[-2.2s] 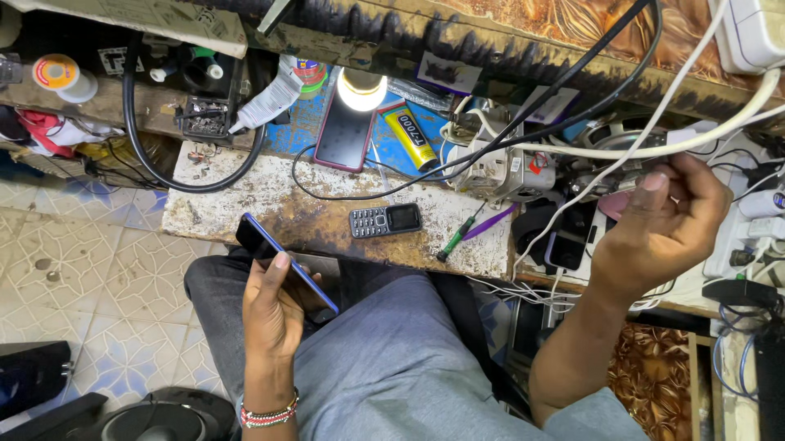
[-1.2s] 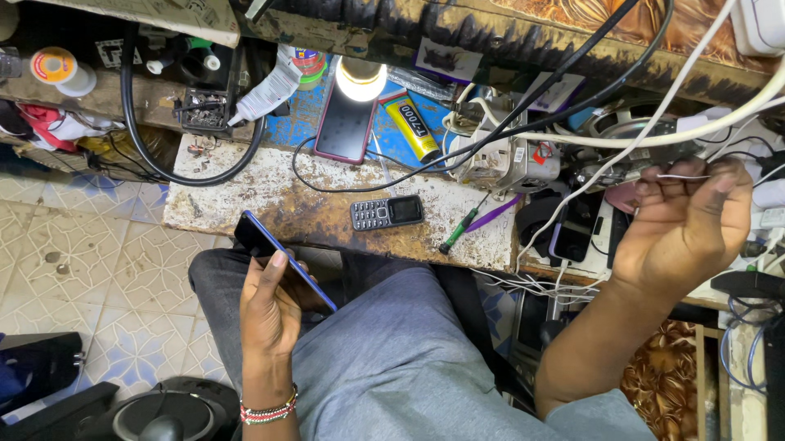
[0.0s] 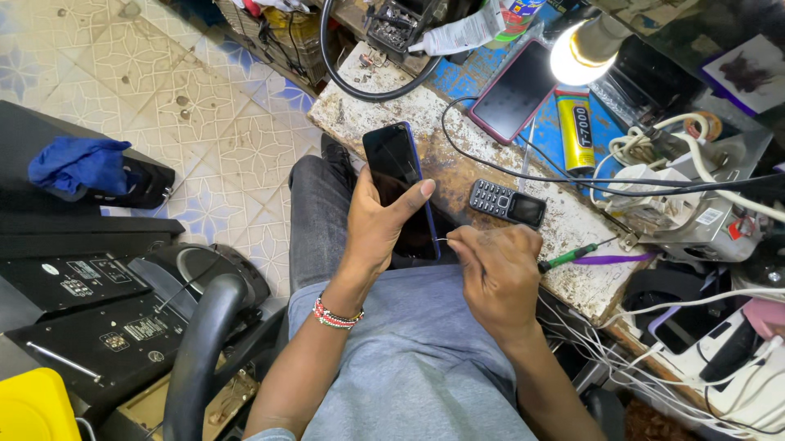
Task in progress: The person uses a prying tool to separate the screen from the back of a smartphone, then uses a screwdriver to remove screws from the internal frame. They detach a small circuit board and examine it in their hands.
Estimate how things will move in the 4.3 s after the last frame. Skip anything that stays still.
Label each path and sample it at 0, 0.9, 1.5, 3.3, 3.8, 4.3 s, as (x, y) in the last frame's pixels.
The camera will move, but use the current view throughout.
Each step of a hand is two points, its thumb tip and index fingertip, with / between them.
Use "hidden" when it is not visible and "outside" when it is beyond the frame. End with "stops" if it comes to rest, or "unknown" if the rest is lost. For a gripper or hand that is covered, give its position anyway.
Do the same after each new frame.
smartphone body: (400, 184) (393, 182) (394, 180) (389, 185) (400, 163) (395, 150)
left hand: (430, 185)/(403, 161) (430, 179)/(385, 150) (431, 178)/(390, 158) (410, 176)/(387, 162) (437, 158)/(384, 140) (431, 140)/(373, 126)

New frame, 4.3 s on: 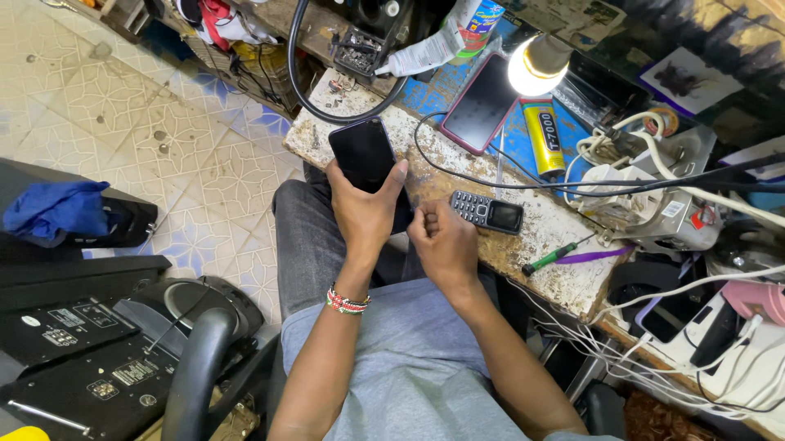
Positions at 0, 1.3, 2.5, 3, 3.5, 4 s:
smartphone body: (369, 172) (360, 166) (303, 162) (300, 186) (335, 202) (333, 211)
small SIM card tray: hidden (399, 205) (370, 149) (358, 145) stops
left hand: (403, 159)/(346, 150) (391, 161)/(344, 150) (329, 146)/(293, 146) (311, 160)/(304, 165) (329, 172)/(335, 185) (321, 182)/(330, 188)
right hand: (419, 213)/(420, 213) (404, 199)/(398, 193) (381, 155)/(378, 148) (369, 146)/(369, 136) (380, 231)/(370, 220) (379, 233)/(373, 220)

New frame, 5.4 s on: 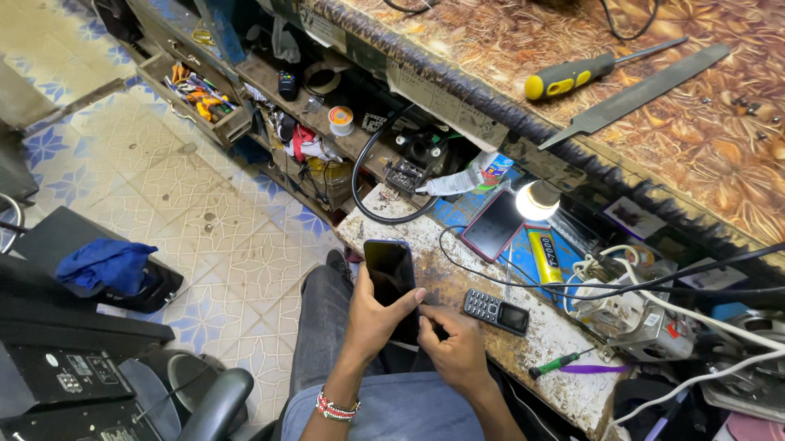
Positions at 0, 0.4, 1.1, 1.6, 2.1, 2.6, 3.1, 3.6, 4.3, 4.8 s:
smartphone body: (394, 284) (401, 287) (414, 301) (393, 299) (381, 286) (382, 290) (367, 306) (364, 312) (365, 315) (397, 318)
blue phone back cover: hidden hidden hidden hidden (385, 286) (387, 289) (390, 293) (414, 300) (446, 273) (446, 275)
left hand: (420, 290)/(392, 264) (426, 299)/(402, 272) (438, 324)/(407, 269) (413, 302)/(396, 283) (393, 284)/(373, 269) (393, 291)/(376, 276) (373, 298)/(374, 293) (353, 302)/(380, 285) (353, 304)/(384, 279) (394, 327)/(395, 297)
right hand: (423, 321)/(415, 316) (430, 318)/(423, 314) (439, 305)/(432, 312) (437, 308)/(419, 297) (418, 330)/(406, 313) (423, 328)/(412, 311) (429, 329)/(412, 319) (452, 331)/(438, 328) (463, 320)/(460, 311) (451, 334)/(437, 333)

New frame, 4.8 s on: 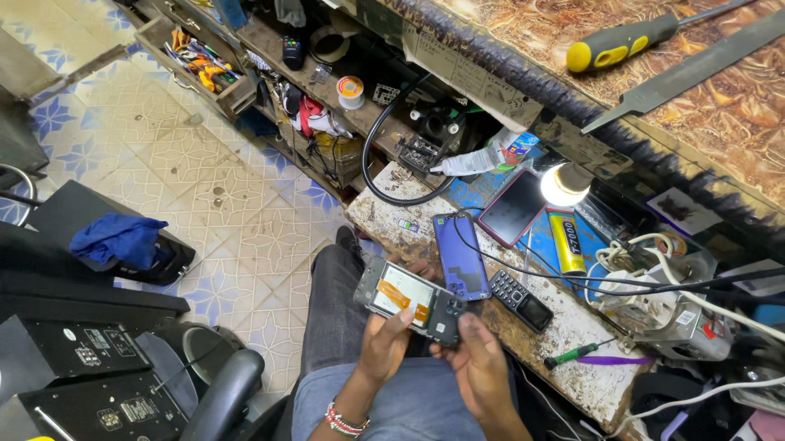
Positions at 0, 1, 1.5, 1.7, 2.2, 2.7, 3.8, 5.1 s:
smartphone body: (410, 301) (372, 294) (367, 334) (357, 311) (391, 303) (377, 295) (366, 259) (411, 250)
green and black screwdriver: hidden hidden hidden (480, 151) (524, 266) (553, 303) (436, 330) (469, 307)
left hand: (407, 313)/(408, 280) (338, 267)/(401, 267) (338, 304)/(392, 301) (328, 286)/(381, 280) (365, 285)/(413, 275) (345, 281)/(401, 270) (335, 257)/(392, 237) (384, 242)/(437, 240)
right hand: (465, 319)/(451, 317) (466, 307)/(453, 298) (445, 119)/(449, 96) (472, 151)/(476, 143) (539, 282)/(538, 269) (593, 312)/(573, 306) (442, 341)/(446, 331) (482, 315)/(477, 302)

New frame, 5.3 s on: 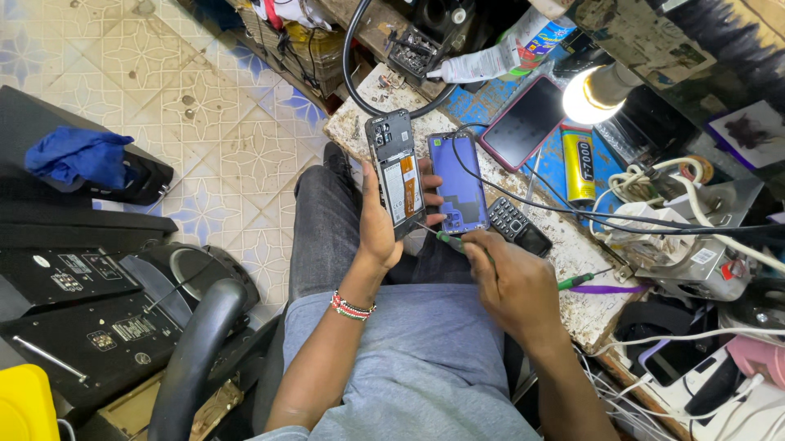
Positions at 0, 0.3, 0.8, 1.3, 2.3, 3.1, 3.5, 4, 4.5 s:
smartphone body: (397, 174) (396, 171) (430, 184) (387, 194) (358, 217) (388, 231) (381, 242) (379, 212) (361, 202)
blue phone back cover: (457, 183) (457, 183) (457, 183) (457, 183) (432, 236) (443, 189) stops
green and black screwdriver: (456, 244) (475, 235) (500, 222) (485, 249) (492, 250) (475, 218) (476, 221) (480, 226) (438, 270)
left hand: (364, 166)/(427, 160) (361, 158)/(429, 157) (401, 159)/(460, 180) (356, 174)/(418, 185) (329, 192)/(387, 207) (354, 217)/(407, 209) (344, 222)/(405, 227) (344, 198)/(402, 199) (324, 192)/(393, 190)
right hand: (465, 247)/(463, 236) (482, 240)/(480, 229) (505, 227)/(505, 216) (458, 252)/(451, 246) (480, 257)/(481, 280) (459, 223)/(450, 208) (481, 233)/(478, 223) (492, 244)/(500, 231) (448, 284)/(452, 272)

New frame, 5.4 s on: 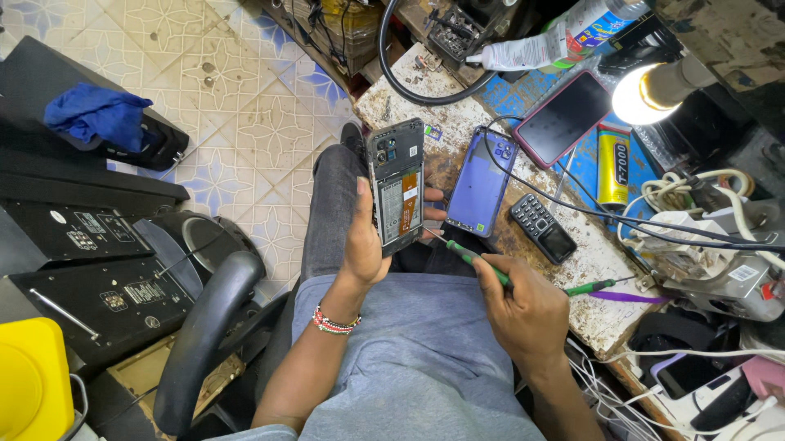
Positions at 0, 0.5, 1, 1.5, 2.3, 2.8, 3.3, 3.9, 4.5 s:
smartphone body: (397, 186) (398, 184) (392, 180) (389, 177) (378, 178) (381, 176) (383, 175) (424, 190) (438, 195)
green and black screwdriver: (471, 257) (465, 248) (466, 241) (470, 234) (452, 232) (467, 237) (471, 240) (515, 234) (518, 255)
left hand: (360, 180)/(427, 173) (361, 184)/(427, 181) (357, 180)/(424, 167) (351, 177)/(423, 162) (338, 174)/(412, 155) (342, 173)/(418, 157) (344, 172)/(418, 156) (388, 170)/(457, 183) (404, 168)/(476, 191)
right hand: (478, 265)/(485, 261) (462, 260)/(489, 271) (469, 246)/(486, 252) (470, 246)/(466, 222) (460, 249)/(455, 230) (468, 248)/(466, 231) (475, 249)/(473, 234) (514, 237)/(515, 226) (533, 273)/(525, 249)

